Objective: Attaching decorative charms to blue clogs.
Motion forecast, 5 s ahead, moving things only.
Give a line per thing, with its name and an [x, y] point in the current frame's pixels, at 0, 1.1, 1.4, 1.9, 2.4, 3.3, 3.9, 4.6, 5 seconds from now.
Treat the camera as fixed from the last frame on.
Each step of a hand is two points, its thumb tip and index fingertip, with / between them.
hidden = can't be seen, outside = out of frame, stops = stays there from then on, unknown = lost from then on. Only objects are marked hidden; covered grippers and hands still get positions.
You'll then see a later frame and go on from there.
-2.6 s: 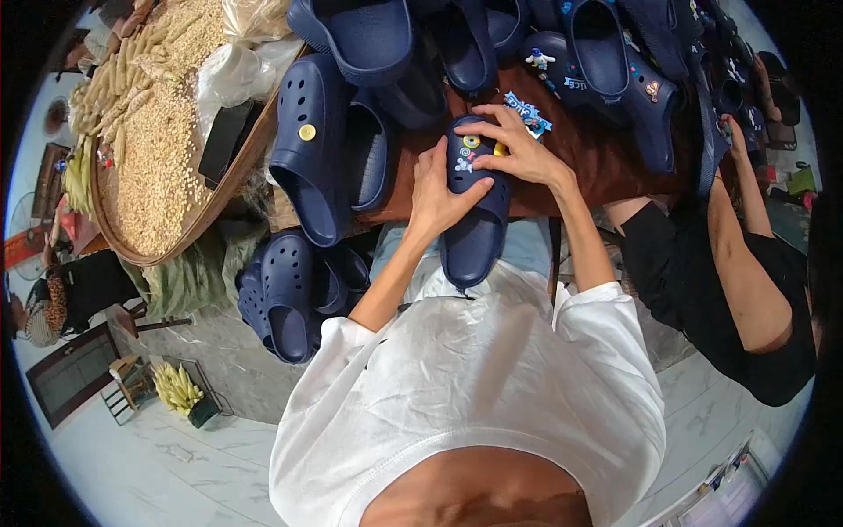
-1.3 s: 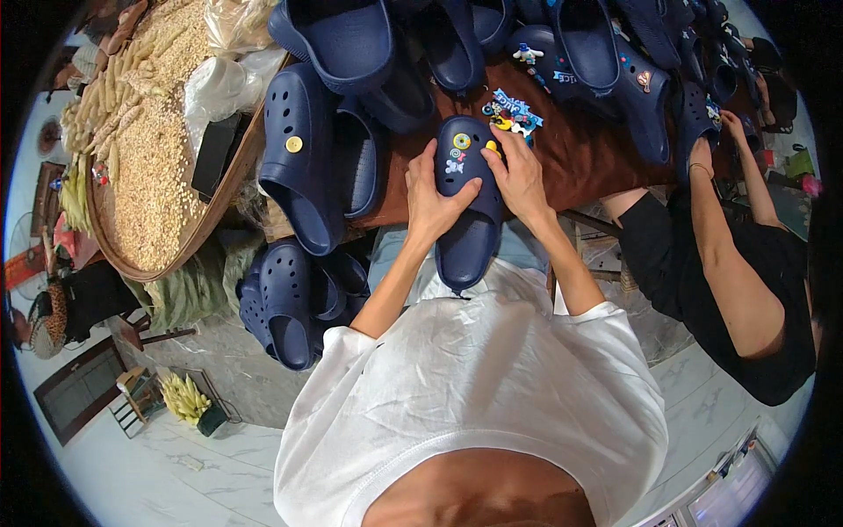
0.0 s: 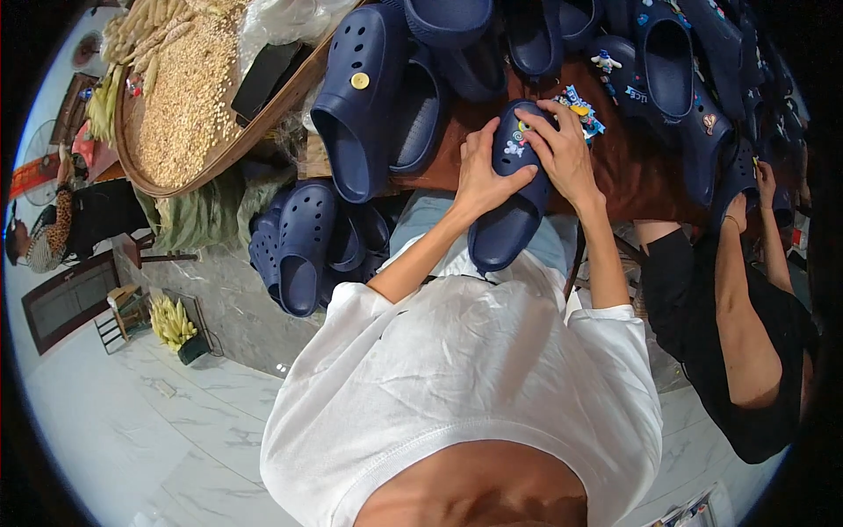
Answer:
round green eye charm: [523, 126] [523, 124] [525, 125] hidden hidden [570, 108] [570, 108] hidden hidden
small pink and teal charm: [519, 137] [519, 137] [519, 137] [519, 137] [519, 137] [519, 137] [519, 137] [549, 122] [562, 115]
left hand: [530, 174]/[492, 120] [528, 162]/[496, 112] [528, 163]/[495, 112] [530, 165]/[502, 115] [529, 167]/[498, 116] [497, 137]/[497, 135] [505, 141]/[509, 136] [521, 175]/[497, 128] [521, 177]/[497, 130]
right hand: [527, 134]/[524, 115] [523, 131]/[518, 108] [523, 134]/[521, 110] [541, 102]/[539, 98] [538, 129]/[532, 110] [533, 136]/[528, 123] [544, 135]/[550, 122] [511, 131]/[534, 104] [560, 112]/[553, 103]

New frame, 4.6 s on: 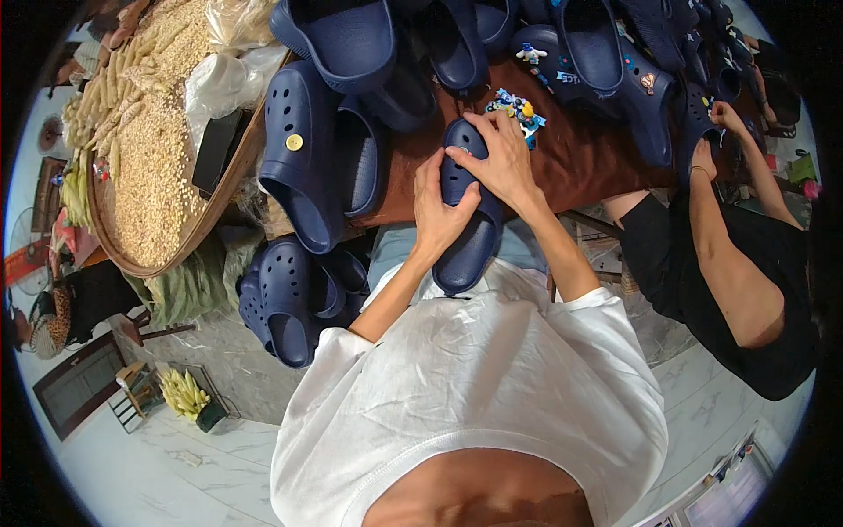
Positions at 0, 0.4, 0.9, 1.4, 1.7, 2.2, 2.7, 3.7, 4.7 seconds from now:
navy blue clog: [469, 208] [473, 204] [471, 201] [473, 201] [472, 191] [469, 103] [275, 102] [277, 113] [274, 113]
navy blue clog: hidden hidden hidden outside outside outside outside outside [483, 72]
small pink and teal charm: [488, 131] [501, 119] [518, 153] hidden hidden hidden hidden hidden hidden
left hand: [473, 188]/[441, 149] [474, 191]/[441, 150] [471, 189]/[436, 151] [460, 213]/[435, 166] [448, 204]/[437, 157] [450, 143]/[405, 85] [273, 135]/[241, 110] [263, 130]/[234, 116] [249, 173]/[216, 159]
right hand: [454, 148]/[471, 116] [499, 116]/[491, 109] [542, 118]/[532, 110] [517, 158]/[514, 144] [514, 193]/[518, 175] [506, 189]/[510, 143] [405, 150]/[393, 120] outside [519, 146]/[527, 122]

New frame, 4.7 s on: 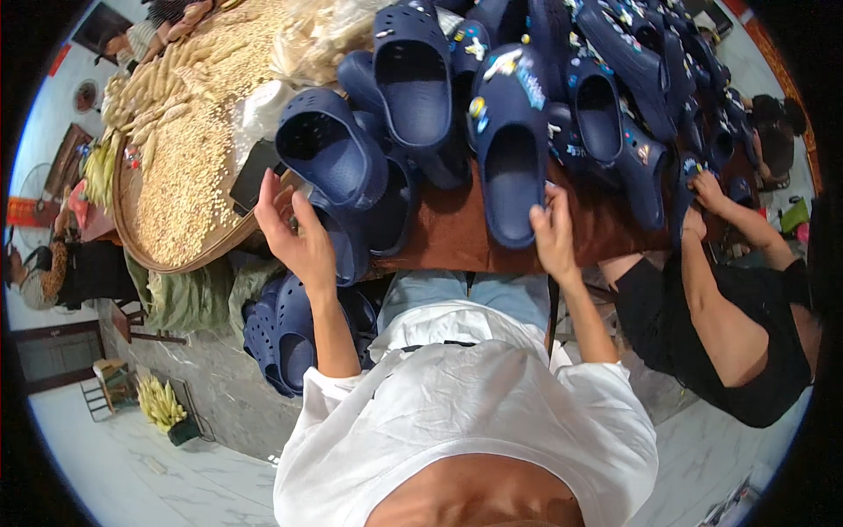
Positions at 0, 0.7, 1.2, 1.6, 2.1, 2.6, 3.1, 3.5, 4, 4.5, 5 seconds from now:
navy blue clog: [510, 142] [493, 231] [492, 232] [489, 240] [489, 239] [484, 245] stops
blue lettering charm: [531, 87] [531, 87] [531, 87] [524, 207] [534, 189] [530, 171] stops
left hand: [302, 194]/[274, 175] [475, 244]/[466, 213] [486, 230]/[458, 201] [491, 239]/[450, 211] [478, 228]/[452, 209] [468, 222]/[452, 214] [477, 226]/[449, 228] [469, 228]/[453, 235] [464, 229]/[462, 229] [470, 269]/[448, 230] [457, 263]/[457, 228]
right hand: [532, 208]/[539, 188] [502, 287]/[501, 276] [507, 217]/[526, 214] [514, 215]/[521, 222] [532, 195]/[534, 201] [508, 199]/[525, 180] [505, 239]/[511, 227] [499, 239]/[505, 227] [501, 239]/[505, 227] [501, 240]/[507, 230] [478, 243]/[498, 222]

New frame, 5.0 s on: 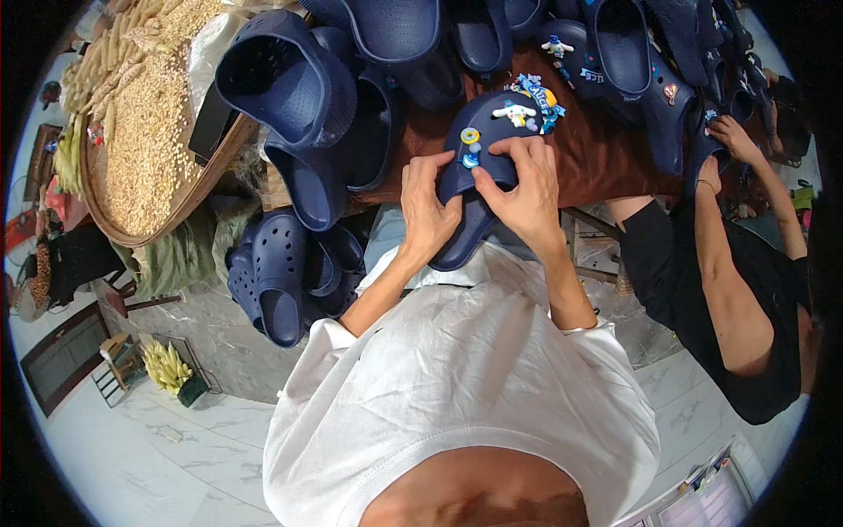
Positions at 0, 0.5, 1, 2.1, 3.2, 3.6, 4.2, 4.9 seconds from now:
white cartoon puppy charm: [515, 115] [515, 115] [515, 115] [497, 115] [534, 98] [537, 93] hidden hidden
left hand: [450, 194]/[449, 155] [450, 196]/[455, 171] [444, 193]/[440, 171] [460, 153]/[456, 127] [457, 154]/[453, 129] [460, 154]/[456, 129] [456, 153]/[452, 129] [470, 186]/[444, 135]
right hand: [474, 173]/[498, 150] [467, 176]/[502, 153] [476, 164]/[491, 157] [489, 122]/[496, 102] [524, 103]/[548, 98] [506, 118]/[532, 121] [529, 114]/[535, 115] [471, 133]/[463, 121]

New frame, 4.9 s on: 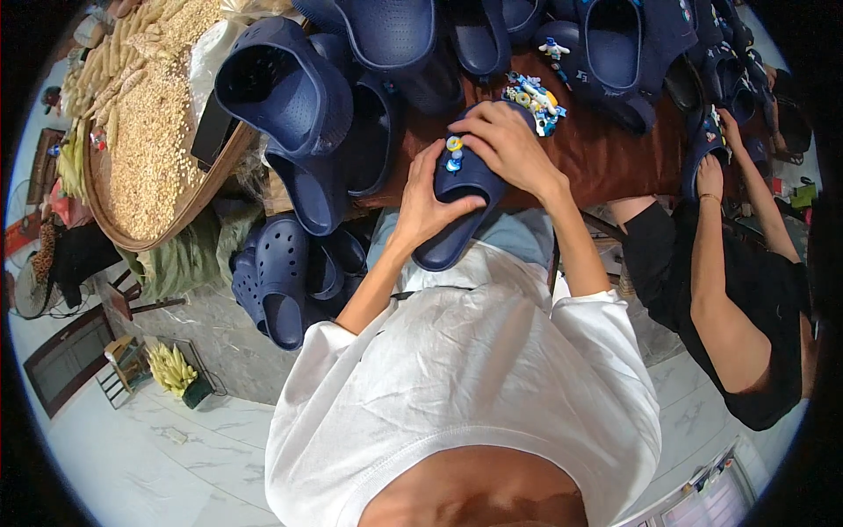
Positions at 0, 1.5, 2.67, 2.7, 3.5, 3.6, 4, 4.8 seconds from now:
navy blue clog: [472, 184] [475, 187] [485, 193] [485, 193] [492, 195] [484, 197] [475, 195] [495, 131]
yellow ring charm: [454, 144] [476, 85] stops
round blue charm: [453, 165] [453, 165] [453, 165] [453, 165] [453, 165] [453, 165] [453, 165] [432, 144]
left hand: [469, 190]/[443, 140] [440, 178]/[444, 155] [449, 184]/[456, 162] [448, 184]/[456, 162] [447, 200]/[457, 173] [440, 203]/[448, 177] [432, 198]/[437, 172] [453, 136]/[441, 112]
right hand: [469, 138]/[462, 126] [471, 155]/[460, 149] [482, 170]/[484, 161] [482, 170]/[485, 161] [518, 92]/[518, 86] [510, 87]/[511, 80] [478, 103]/[471, 84] [492, 205]/[520, 159]

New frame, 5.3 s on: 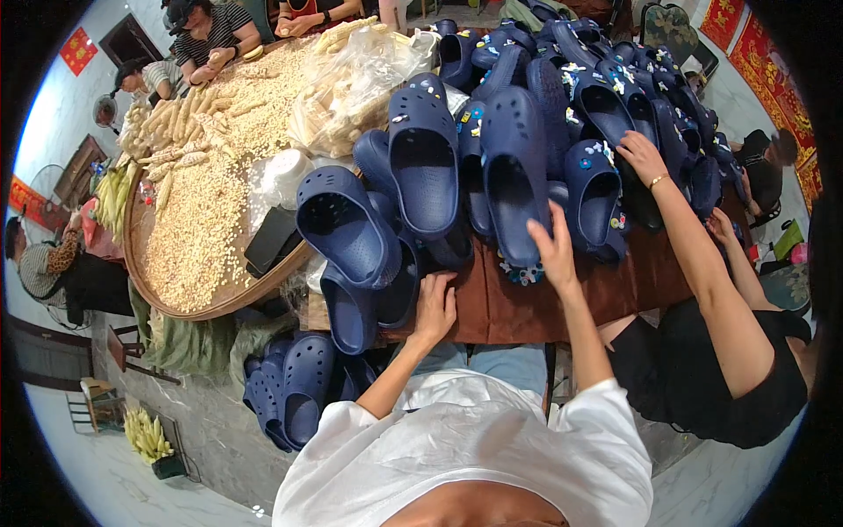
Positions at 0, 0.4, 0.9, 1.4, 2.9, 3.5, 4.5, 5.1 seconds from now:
navy blue clog: [515, 174] [475, 100] [474, 113] [474, 113] [474, 113] hidden hidden hidden
navy blue clog: [474, 169] [474, 169] [487, 188] [506, 210] [478, 327] [482, 323] [481, 322] hidden
white cartoon character charm: [480, 129] [480, 129] [480, 129] [480, 129] [480, 129] [502, 293] [524, 254] hidden
left hand: [451, 291]/[451, 274] [444, 301]/[453, 284] [455, 285]/[455, 275] [460, 274]/[449, 263] [451, 347]/[452, 305] [481, 332]/[476, 298] [490, 329]/[482, 300] unknown
right hand: [528, 222]/[537, 198] [510, 113]/[496, 115] [489, 209]/[509, 185] [522, 235]/[533, 212] [509, 276]/[506, 259] [492, 298]/[511, 290] [517, 270]/[521, 255] [494, 277]/[502, 273]

